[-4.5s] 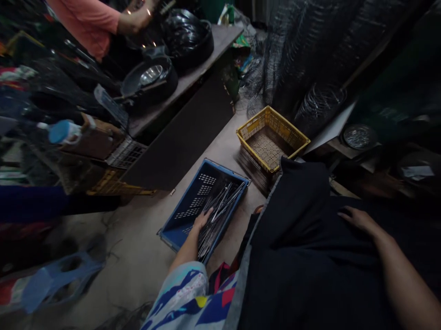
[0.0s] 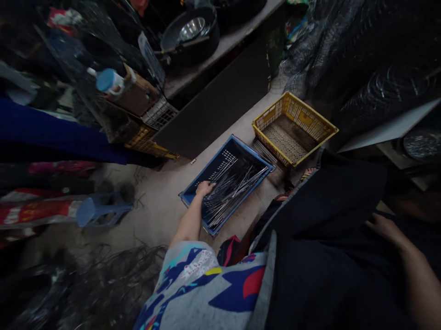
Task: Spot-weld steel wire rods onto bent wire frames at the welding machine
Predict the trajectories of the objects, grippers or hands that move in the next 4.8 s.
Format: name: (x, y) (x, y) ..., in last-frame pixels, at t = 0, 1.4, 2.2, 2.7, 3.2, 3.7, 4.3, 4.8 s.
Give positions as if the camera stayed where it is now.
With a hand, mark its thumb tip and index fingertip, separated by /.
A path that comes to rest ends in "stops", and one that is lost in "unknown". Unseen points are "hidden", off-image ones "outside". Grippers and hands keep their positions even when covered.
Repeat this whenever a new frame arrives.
aligned bunch of bent wire frames: hidden (230, 172) (230, 169) (213, 155) (239, 167) (239, 171) (235, 174) (193, 146)
loose bunch of bent wire frames: hidden hidden hidden hidden hidden hidden (239, 197) (251, 195)
left hand: (215, 183)/(212, 187) (213, 182)/(215, 183) (216, 180)/(214, 185) (200, 162)/(198, 163) (222, 177)/(218, 180) (227, 184)/(225, 187) (224, 185)/(220, 189) (177, 164)/(168, 170)
right hand: (367, 219)/(362, 217) (225, 204)/(227, 202) (233, 208)/(232, 209) (233, 215)/(236, 214) (232, 205)/(233, 205) (244, 210)/(239, 204) (254, 200)/(250, 198) (246, 201)/(250, 197)

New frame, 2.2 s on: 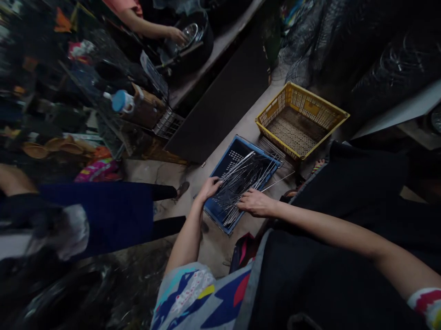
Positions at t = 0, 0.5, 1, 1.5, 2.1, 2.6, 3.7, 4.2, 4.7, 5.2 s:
aligned bunch of bent wire frames: (236, 170) (218, 158) (244, 167) (244, 170) (241, 174) (196, 153) hidden (244, 144) (273, 133) (316, 163)
loose bunch of bent wire frames: hidden hidden hidden hidden (248, 196) (256, 195) (308, 184) (321, 165) (322, 194) (325, 192)
left hand: (223, 182)/(222, 186) (206, 166)/(205, 168) (228, 178)/(225, 181) (235, 184)/(233, 187) (232, 186)/(228, 190) (184, 172)/(177, 178) unknown
right hand: (242, 208)/(241, 209) (243, 214)/(246, 213) (240, 205)/(242, 204) (254, 208)/(248, 203) (263, 197)/(259, 196) (252, 200)/(255, 197) (326, 172)/(333, 169) (303, 182)/(298, 176) (337, 197)/(336, 201) (308, 205)/(306, 207)

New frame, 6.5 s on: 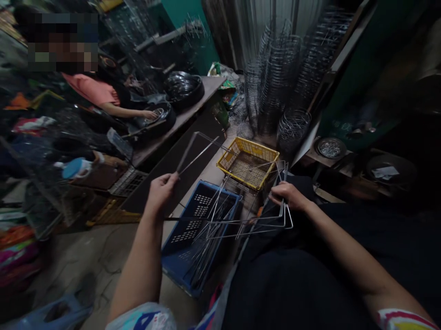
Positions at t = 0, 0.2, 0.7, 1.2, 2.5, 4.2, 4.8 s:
aligned bunch of bent wire frames: (196, 165) (177, 166) (194, 187) (230, 165) (217, 152) hidden (212, 149)
loose bunch of bent wire frames: (260, 209) (251, 204) (256, 193) (258, 194) (276, 157) (265, 183) (253, 203)
left hand: (182, 175)/(182, 182) (170, 176)/(168, 185) (178, 186)/(174, 190) (220, 169)/(217, 174) (206, 154)/(209, 147) unknown
right hand: (271, 197)/(277, 200) (265, 198)/(273, 199) (279, 178)/(290, 182) (276, 187)/(283, 189) (299, 136)/(305, 148) (277, 185)/(282, 186) (252, 207)/(259, 203)

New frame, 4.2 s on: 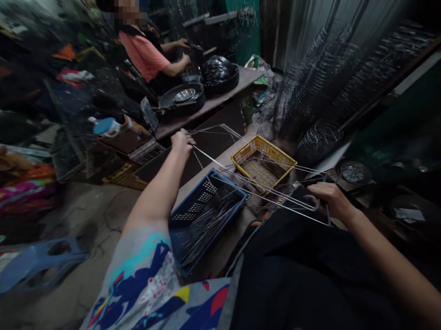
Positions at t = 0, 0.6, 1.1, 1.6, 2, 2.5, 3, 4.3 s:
aligned bunch of bent wire frames: hidden (244, 144) (232, 151) (263, 158) (266, 164) (270, 165) (285, 160) (275, 150)
loose bunch of bent wire frames: (289, 192) (271, 208) (286, 211) (285, 212) (286, 217) (292, 220) (295, 206) (298, 214)
right hand: (303, 197)/(307, 200) (269, 212)/(276, 210) (296, 215)/(304, 214) (288, 220)/(297, 218) (299, 221)/(296, 221) (304, 225)/(299, 224) (319, 190)/(314, 185) (320, 184)/(317, 185)

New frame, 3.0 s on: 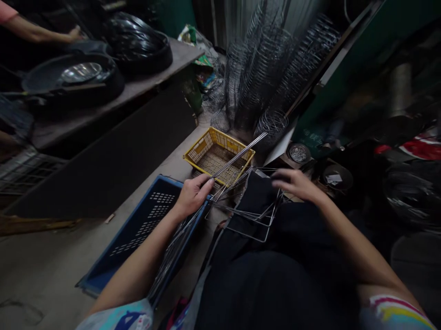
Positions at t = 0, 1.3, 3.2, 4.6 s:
aligned bunch of bent wire frames: (238, 159) (228, 148) (248, 137) (231, 140)
loose bunch of bent wire frames: (255, 205) (260, 208) (270, 212) (270, 212)
left hand: (213, 181)/(212, 188) (212, 169)/(212, 173) (224, 172)/(224, 175) (229, 169)/(229, 166)
right hand: (274, 185)/(270, 180) (275, 175)/(273, 176) (246, 141)/(239, 146) unknown

